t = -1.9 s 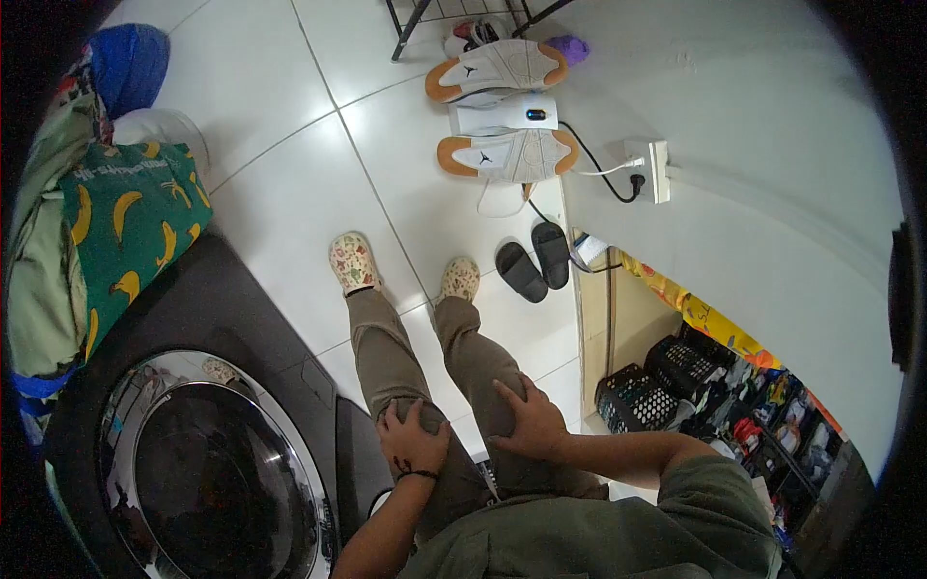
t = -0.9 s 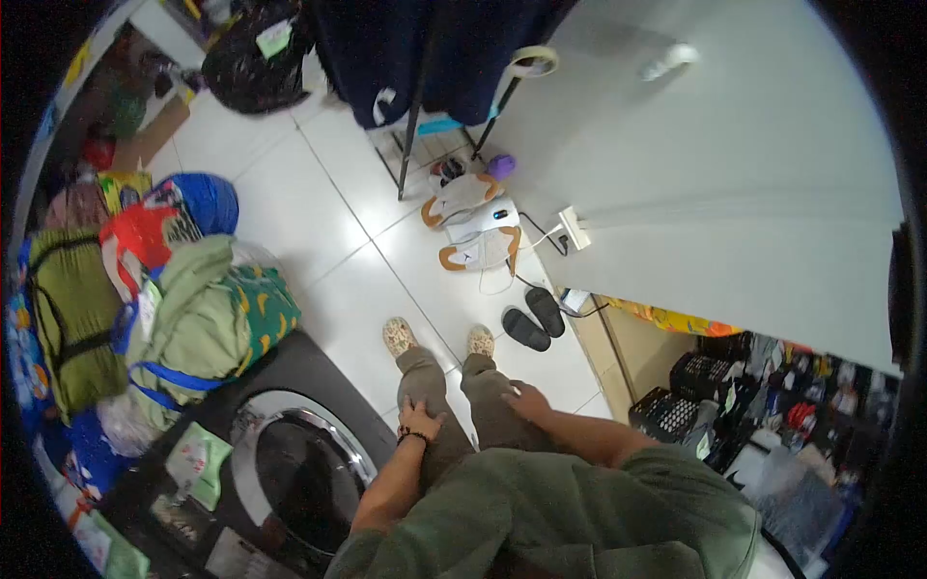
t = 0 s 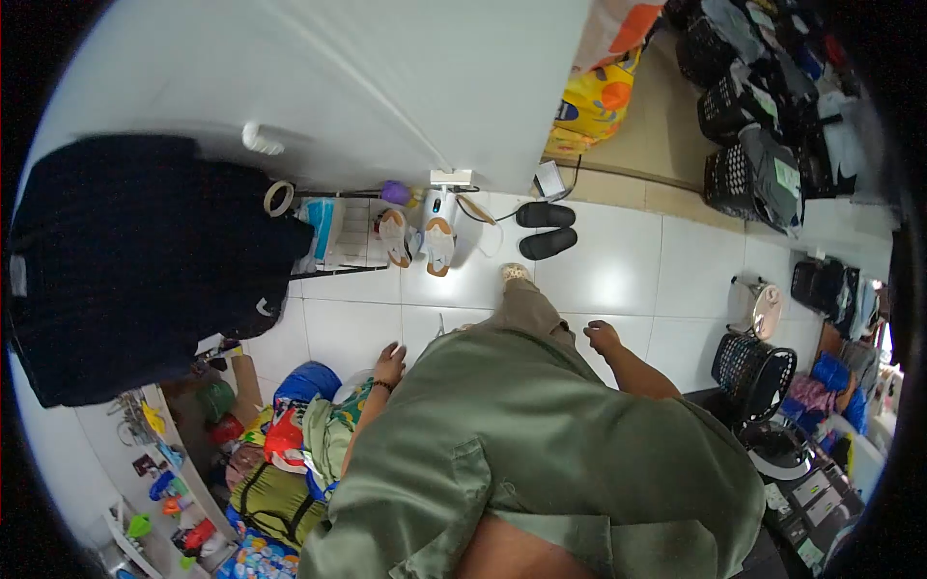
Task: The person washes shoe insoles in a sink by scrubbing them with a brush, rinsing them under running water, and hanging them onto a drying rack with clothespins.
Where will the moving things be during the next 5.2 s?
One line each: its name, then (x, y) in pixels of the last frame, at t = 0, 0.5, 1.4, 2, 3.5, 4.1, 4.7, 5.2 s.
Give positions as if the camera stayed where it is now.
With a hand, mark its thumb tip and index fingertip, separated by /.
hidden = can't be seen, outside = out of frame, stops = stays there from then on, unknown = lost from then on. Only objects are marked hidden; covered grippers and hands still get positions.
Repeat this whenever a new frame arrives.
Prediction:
left hand: (407, 356)/(396, 342) (482, 345)/(463, 334) (689, 405)/(676, 408) (745, 424)/(733, 426) (367, 504)/(375, 495) (220, 429)/(224, 427) (206, 411)/(212, 409) (188, 452)/(192, 454)
right hand: (583, 330)/(587, 324) (619, 309)/(617, 302) (761, 266)/(752, 257) (783, 231)/(776, 225) (288, 339)/(285, 336) (176, 382)/(176, 379) (147, 422)/(150, 424) (159, 451)/(160, 450)

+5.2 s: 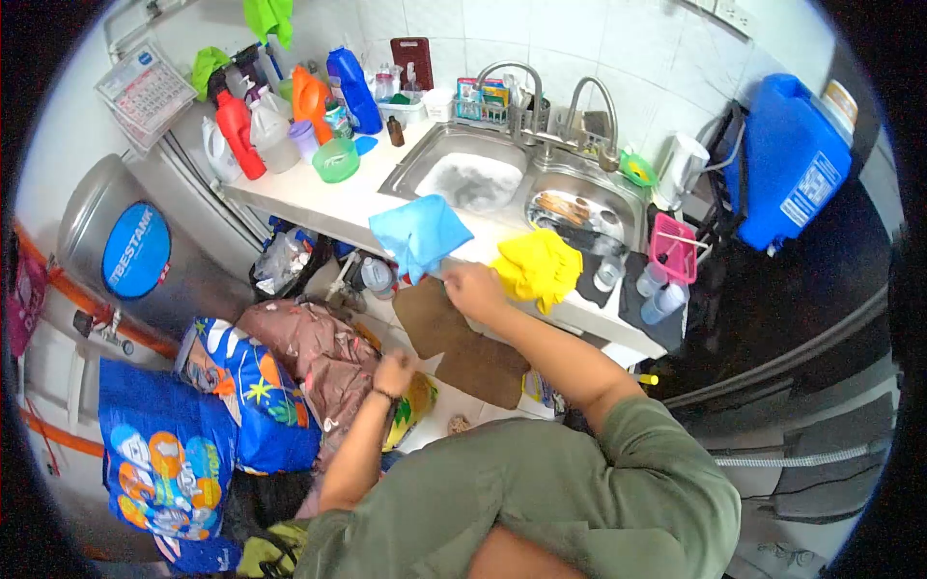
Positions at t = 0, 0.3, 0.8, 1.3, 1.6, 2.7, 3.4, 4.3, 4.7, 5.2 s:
blue cloth: (420, 234) (420, 234) (439, 249) (448, 266) (444, 257) (453, 273) stops
black insole with green underside: (582, 242) (582, 242) (582, 242) (582, 242) (587, 242) (480, 148) (467, 213) (473, 198) (467, 178) (470, 177)
wooden scrub brush with white bristles: (563, 204) (563, 204) (563, 204) (563, 204) (563, 204) (563, 204) (563, 204) (563, 204) (577, 201) (551, 159)
left hand: (416, 360)/(408, 358) (393, 237)/(375, 235) (386, 219)/(379, 216) (389, 221)/(390, 209) (399, 189)/(398, 178) (468, 141)/(473, 144) (467, 198)/(454, 205) (471, 185)/(465, 195) (476, 196)/(454, 167) (458, 181)/(464, 164)
right hand: (449, 283)/(450, 278) (464, 233)/(470, 224) (512, 232)/(514, 226) (532, 213)/(537, 214) (551, 227)/(556, 215) (545, 195)/(549, 196) (549, 193)/(553, 194) (549, 65)/(553, 65) (568, 211)/(574, 206) (553, 158)/(543, 171)

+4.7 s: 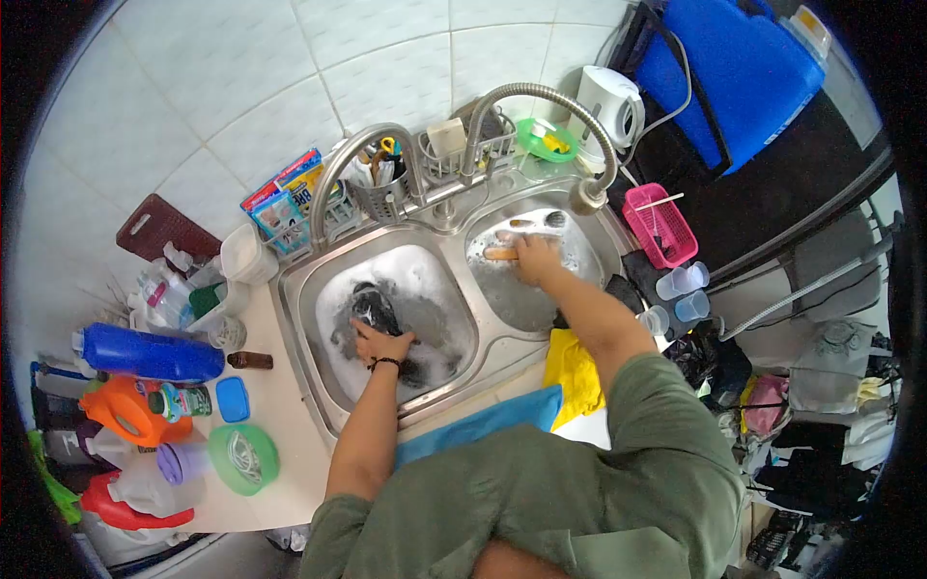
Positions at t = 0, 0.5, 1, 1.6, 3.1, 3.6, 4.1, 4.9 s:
black insole with green underside: (381, 324) (390, 327) (402, 319) (371, 323) (356, 343) (344, 328) (384, 323) (392, 335)
wooden scrub brush with white bristles: (519, 237) (491, 238) (411, 295) (390, 336) (219, 258) (359, 330) (377, 323) (366, 305)
left hand: (412, 335)/(349, 321) (381, 343)/(361, 313) (416, 345)/(382, 330) (350, 311)/(378, 295) (342, 342)/(350, 327) (304, 328)/(344, 302) (355, 307)/(380, 293) (350, 310)/(382, 294)
right hand: (520, 259)/(519, 245) (499, 240)/(493, 264) (411, 308)/(423, 300) (409, 355)/(401, 321) (232, 257)/(233, 250) (395, 352)/(377, 324) (405, 344)/(386, 315) (391, 325)/(375, 298)

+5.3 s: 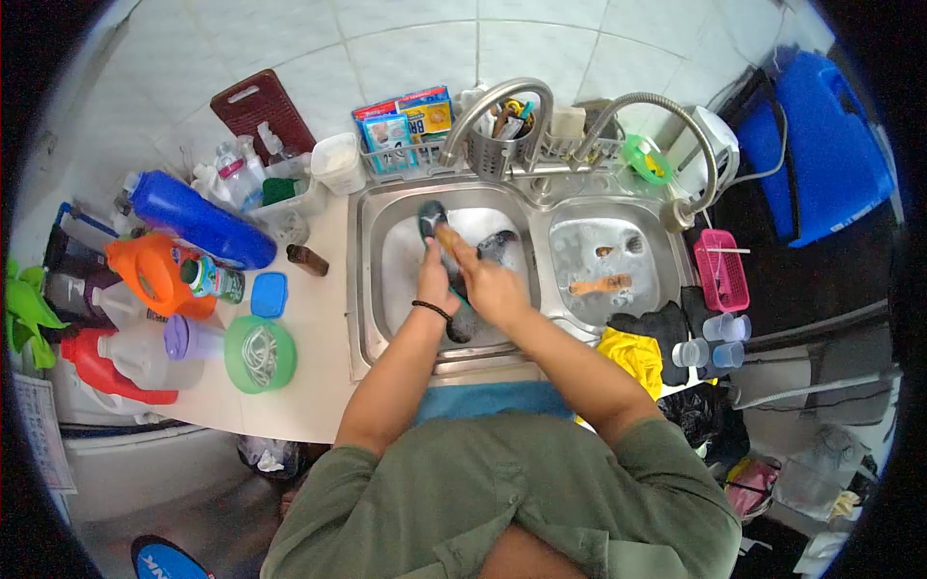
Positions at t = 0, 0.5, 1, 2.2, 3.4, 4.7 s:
black insole with green underside: (448, 261) (431, 247) (442, 262) (469, 289) (473, 300) (457, 259)
wooden scrub brush with white bristles: (450, 240) (498, 255) (486, 215) (462, 251) (470, 238) (466, 262)
left hand: (424, 237)/(457, 235) (373, 255)/(425, 219) (349, 288)/(441, 244) (439, 242)/(466, 240) (441, 242)/(460, 241) (441, 242)/(458, 243)
right hand: (468, 272)/(460, 239) (494, 255)/(489, 273) (473, 236)/(477, 233) (476, 275)/(473, 246) (476, 266)/(477, 238) (480, 287)/(473, 259)

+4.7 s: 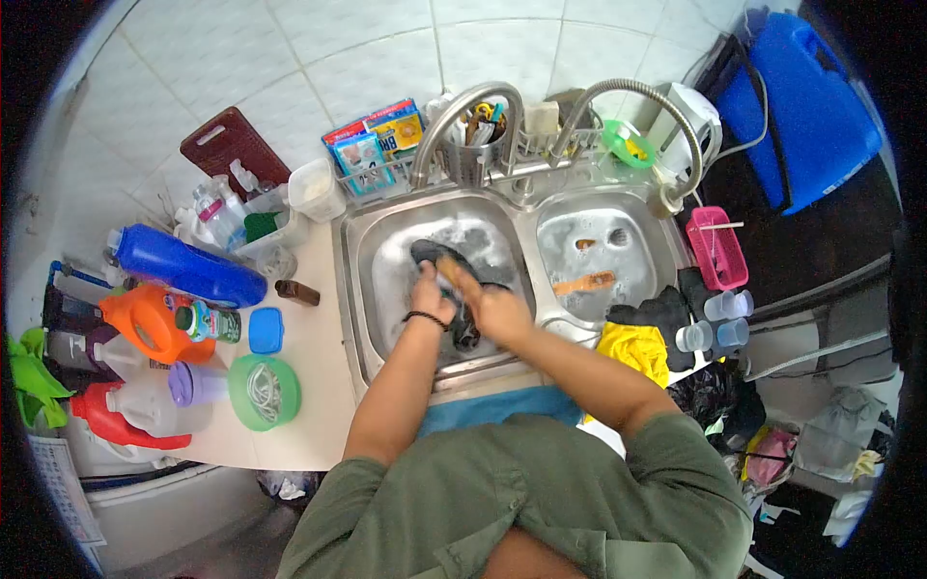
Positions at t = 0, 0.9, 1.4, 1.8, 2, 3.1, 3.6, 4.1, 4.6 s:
black insole with green underside: (446, 272) (454, 295) (443, 293) (425, 291) (468, 294) (461, 287) (428, 306) (440, 305) (440, 298)
wooden scrub brush with white bristles: (455, 275) (443, 243) (470, 259) (444, 291) (470, 262) (463, 241) (444, 269) (447, 282) (453, 283)
left hand: (428, 258)/(446, 256) (429, 266)/(450, 262) (444, 275)/(458, 279) (405, 267)/(430, 264) (453, 268)/(478, 274) (440, 265)/(465, 265) (421, 284)/(424, 289) (419, 254)/(444, 261) (412, 258)/(435, 252)
right hand: (472, 299)/(462, 272) (455, 276)/(449, 246) (469, 269)/(478, 269) (462, 309)/(456, 282) (471, 287)/(465, 257) (476, 266)/(475, 238) (460, 281)/(454, 275) (459, 305)/(453, 276) (468, 311)/(467, 282)

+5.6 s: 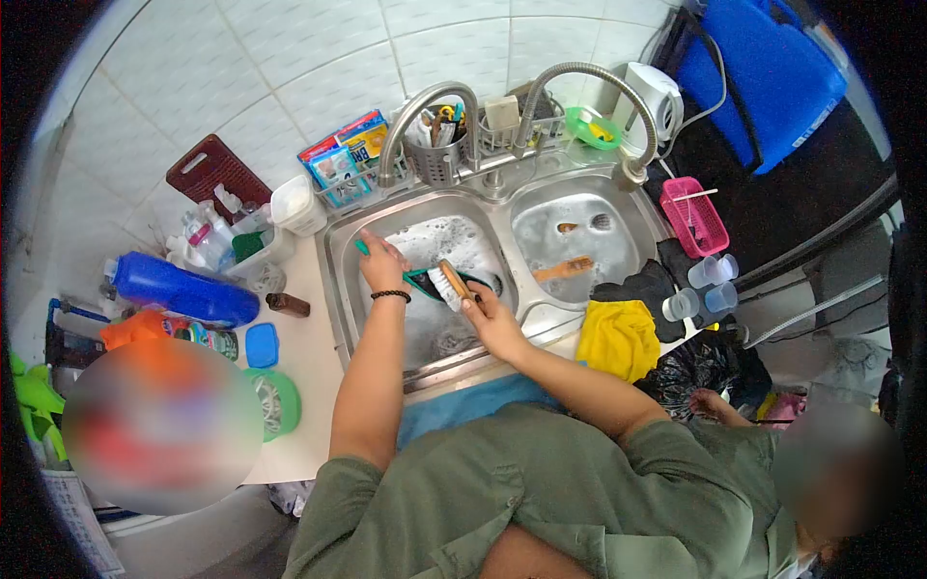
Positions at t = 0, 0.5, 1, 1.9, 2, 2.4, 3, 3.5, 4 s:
black insole with green underside: (417, 281) (427, 305) (429, 267) (439, 286) (448, 292) (423, 275) (448, 270) (438, 247) (453, 272)
wooden scrub brush with white bristles: (449, 284) (447, 269) (445, 254) (445, 254) (445, 254) (445, 254) (445, 254) hidden hidden
left hand: (362, 231)/(386, 244) (419, 284)/(404, 273) (401, 237)/(405, 246) (422, 242)/(437, 251) (445, 259)/(418, 253) (434, 286)/(426, 262) (465, 294)/(440, 258) (446, 252)/(447, 264) (456, 259)/(441, 287)
right hand: (466, 303)/(471, 287) (458, 286)/(461, 261) (462, 262)/(463, 268) (461, 269)/(483, 263) (469, 302)/(490, 278) (486, 319)/(490, 318) (481, 318)/(488, 318) stops

